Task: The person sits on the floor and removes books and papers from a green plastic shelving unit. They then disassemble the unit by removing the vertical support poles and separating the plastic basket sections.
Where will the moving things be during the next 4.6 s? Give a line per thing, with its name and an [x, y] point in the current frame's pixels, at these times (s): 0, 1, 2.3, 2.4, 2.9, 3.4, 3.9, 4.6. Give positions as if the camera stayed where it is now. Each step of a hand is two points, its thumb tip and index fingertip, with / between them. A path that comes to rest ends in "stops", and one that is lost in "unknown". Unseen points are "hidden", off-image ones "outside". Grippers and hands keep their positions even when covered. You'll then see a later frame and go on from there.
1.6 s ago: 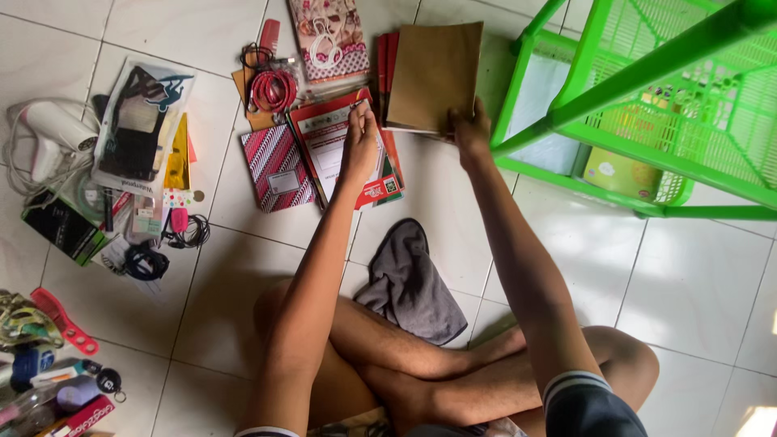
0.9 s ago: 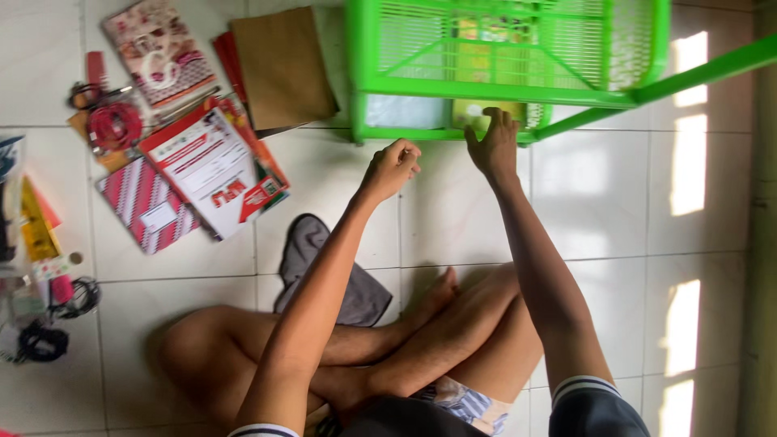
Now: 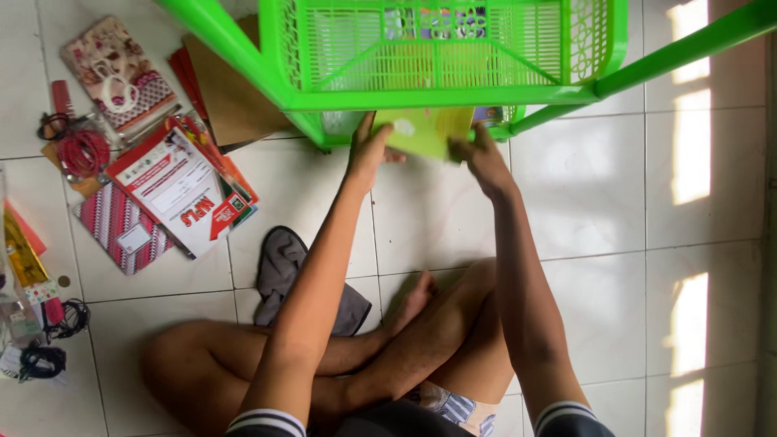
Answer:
stack of notebooks with brown cover: [228, 87] [281, 95] [274, 84] [265, 78] [257, 99] stops
yellow-green cartoon notebook: [427, 115] [199, 174] [229, 99] [220, 95] [214, 114] stops
small white and green packet: hidden hidden hidden hidden hidden hidden [373, 165] [283, 190]
left hand: [392, 125]/[391, 110] [215, 205]/[216, 193] [253, 140]/[254, 137] [266, 153]/[272, 153] [378, 183]/[380, 182] [404, 172]/[403, 155] [373, 165]/[375, 154] [268, 208]/[266, 201]
right hand: [454, 140]/[460, 123] [332, 124]/[363, 96] [324, 96]/[339, 75] [318, 102]/[345, 74] [434, 139]/[449, 120] [441, 92]/[448, 80] [400, 166]/[402, 160] [309, 189]/[324, 186]

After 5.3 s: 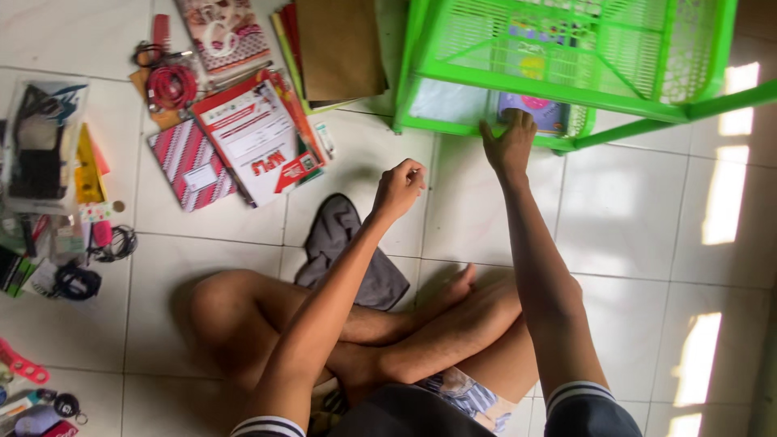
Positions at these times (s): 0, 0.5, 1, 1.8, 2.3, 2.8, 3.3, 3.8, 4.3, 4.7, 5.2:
stack of notebooks with brown cover: [339, 46] [339, 46] [339, 46] [339, 46] [339, 46] [362, 57] [362, 58] [352, 16] [328, 91] [369, 69] [365, 51]
yellow-green cartoon notebook: [288, 55] [288, 55] [288, 55] [288, 55] [288, 55] [288, 55] [301, 49] [278, 61] [243, 79] [306, 56] hidden
purple donut notebook: [535, 83] [535, 65] [537, 61] [494, 118] [411, 219] [285, 144] [270, 140] [271, 142] hidden hidden hidden
left hand: [421, 174]/[421, 174] [478, 110]/[479, 96] [478, 112]/[482, 88] [442, 130]/[443, 119] [378, 213]/[377, 199] [276, 164]/[272, 155] [266, 157]/[260, 145] [259, 155]/[258, 146] [316, 120]/[307, 106] [350, 79]/[336, 59] [355, 104]/[339, 86]
right hand: [479, 125]/[500, 114] [483, 110]/[504, 89] [498, 104]/[536, 80] [513, 146]/[510, 128] [436, 223]/[432, 213] [385, 96]/[414, 69] [389, 104]/[413, 83] [389, 57]/[399, 54] [378, 128]/[380, 114] [402, 87]/[425, 59] [395, 64]/[406, 42]

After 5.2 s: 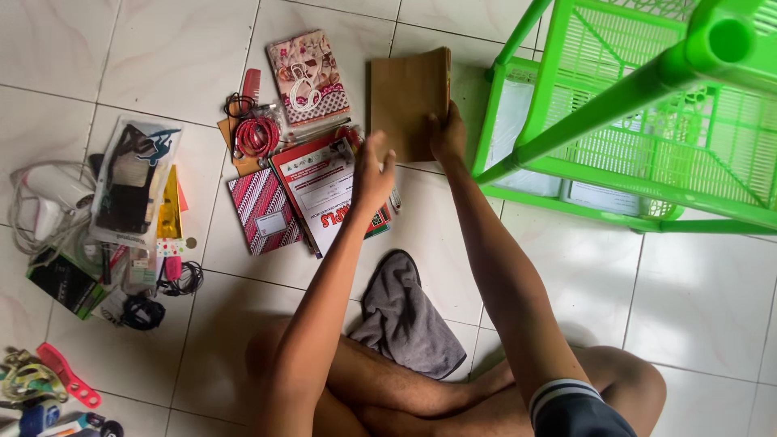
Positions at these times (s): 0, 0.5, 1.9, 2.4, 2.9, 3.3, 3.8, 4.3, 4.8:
stack of notebooks with brown cover: [409, 106] [395, 109] [395, 109] [395, 109] [402, 89] [347, 150] [388, 105] [403, 112] [403, 112]
printed white paper sheet: [605, 192] [605, 192] [523, 243] [347, 205] [320, 187] [318, 239] [345, 93] [352, 99] [352, 99]
bundle of blank white paper: hidden hidden [589, 184] [589, 184] [589, 184] [589, 184] [589, 184] [589, 184] [576, 170]
left hand: [392, 152]/[379, 133] [472, 226]/[463, 226] [455, 221]/[464, 208] [311, 203]/[315, 187] [294, 195]/[295, 178] [314, 156]/[323, 144] [367, 126]/[352, 110] [460, 211]/[462, 213] [497, 216]/[503, 218]
right hand: [432, 115]/[444, 97] [461, 201]/[462, 199] [462, 257]/[480, 245] [412, 151]/[437, 132] [438, 115]/[446, 112] [401, 178]/[399, 163] [418, 129]/[424, 118] [508, 181]/[511, 178] [514, 168]/[516, 166]

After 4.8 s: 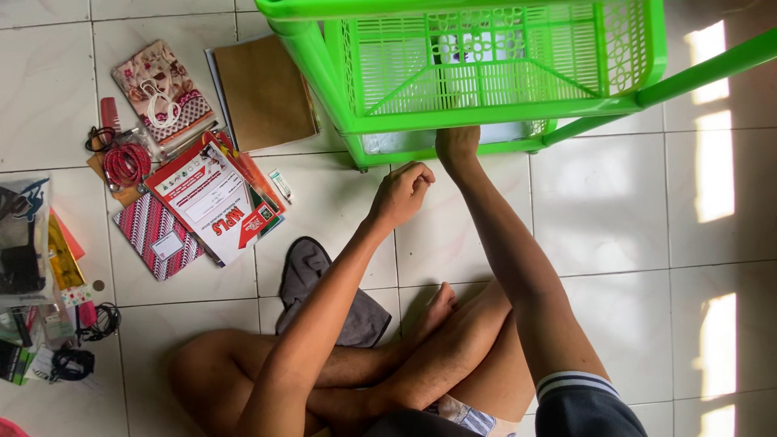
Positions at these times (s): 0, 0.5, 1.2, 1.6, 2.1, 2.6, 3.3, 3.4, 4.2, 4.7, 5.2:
bundle of blank white paper: [492, 115] [492, 108] [480, 112] [411, 212] [326, 251] [274, 137] [213, 112] stops
small pink card: hidden hidden hidden hidden [453, 109] [453, 109] [453, 109] [453, 109] [433, 63] [403, 169] [286, 170]
left hand: [420, 180]/[427, 180] [421, 164]/[426, 157] [428, 118]/[429, 113] [385, 206]/[389, 196] [333, 233]/[335, 225] [287, 145]/[283, 139] [390, 187]/[391, 176] [405, 164]/[407, 152] [402, 145]/[396, 143] [390, 180]/[383, 168] [304, 169]/[305, 169]
right hand: [449, 128]/[450, 125] [458, 119]/[457, 116] [447, 153]/[461, 125] [441, 204]/[444, 192] [385, 210]/[390, 202] [350, 156]/[363, 136] [422, 154]/[419, 153] [439, 129]/[451, 118] [466, 93]/[472, 82] [408, 183]/[404, 176] [353, 205]/[351, 201]

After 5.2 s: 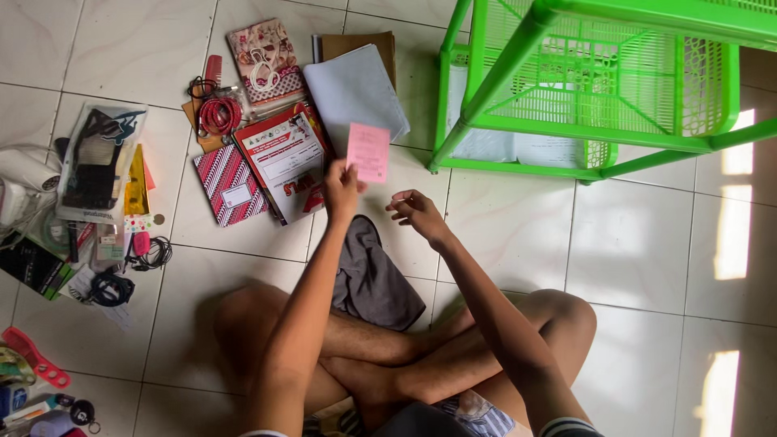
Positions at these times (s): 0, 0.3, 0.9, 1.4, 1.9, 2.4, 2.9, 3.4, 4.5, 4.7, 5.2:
small pink card: [368, 153] [360, 130] [338, 119] stops
small purple sticker: hidden hidden hidden hidden [391, 182] [349, 121] [333, 121] [333, 121] hidden hidden hidden
white papers in clear plastic sleeve: [480, 134] [480, 134] [480, 134] [480, 134] [480, 134] [480, 134] [458, 127] [484, 169] [288, 83] [267, 66] [273, 62]
white paper sheet with handwriting: [546, 146] [546, 146] [546, 146] [546, 146] [546, 146] [546, 146] [546, 146] [546, 146] [546, 146] [546, 146] [488, 134]
left hand: [355, 166]/[355, 166] [375, 164]/[373, 157] [429, 168]/[427, 164] [428, 165]/[427, 158] [391, 187]/[391, 188] [355, 134]/[350, 123] [427, 182]/[432, 184] [416, 183]/[422, 188] [297, 125]/[274, 110] [320, 151]/[292, 126] [444, 160]/[447, 145]
right hand: [398, 204]/[395, 201] [432, 182]/[427, 182] [463, 121]/[467, 117] [472, 131]/[471, 130] [411, 184]/[412, 177] [453, 155]/[456, 151] [473, 135]/[472, 137] [494, 202]/[497, 198] [371, 172]/[378, 160] [427, 156]/[423, 154] [492, 152]/[520, 128]

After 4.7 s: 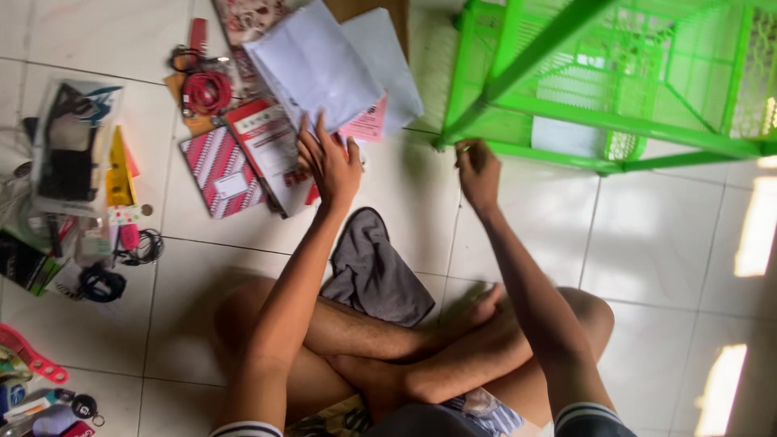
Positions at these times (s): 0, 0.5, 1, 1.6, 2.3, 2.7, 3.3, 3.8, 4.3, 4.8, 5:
white paper sheet with handwriting: [568, 121] [528, 124] [571, 107] [469, 220] [233, 235] stops
grey cloth: [374, 274] [374, 274] [374, 274] [374, 274] [387, 246] [401, 279] [465, 197] [484, 223] [409, 340] [375, 430] [367, 407]
green plastic shelving unit: [619, 75] [619, 75] [619, 75] [619, 75] [619, 75] [619, 75] outside outside [600, 112] [541, 180] [531, 161]
left hand: [349, 144]/[321, 118] [483, 155]/[486, 139] [486, 124]/[474, 104] [406, 201]/[405, 191] [361, 171]/[343, 152] [396, 208]/[382, 192] [484, 59]/[433, 3] [466, 64]/[440, 36] [403, 177]/[382, 160] [376, 264]/[351, 244] [365, 246]/[340, 229]
right hand: [462, 148]/[458, 145] [525, 140]/[558, 115] [547, 107]/[542, 103] [462, 228]/[460, 218] [401, 206]/[408, 196] [401, 201]/[407, 186] [664, 107]/[652, 94] [646, 64]/[647, 49] [575, 154]/[565, 143] [539, 196]/[524, 191] [530, 184]/[516, 182]

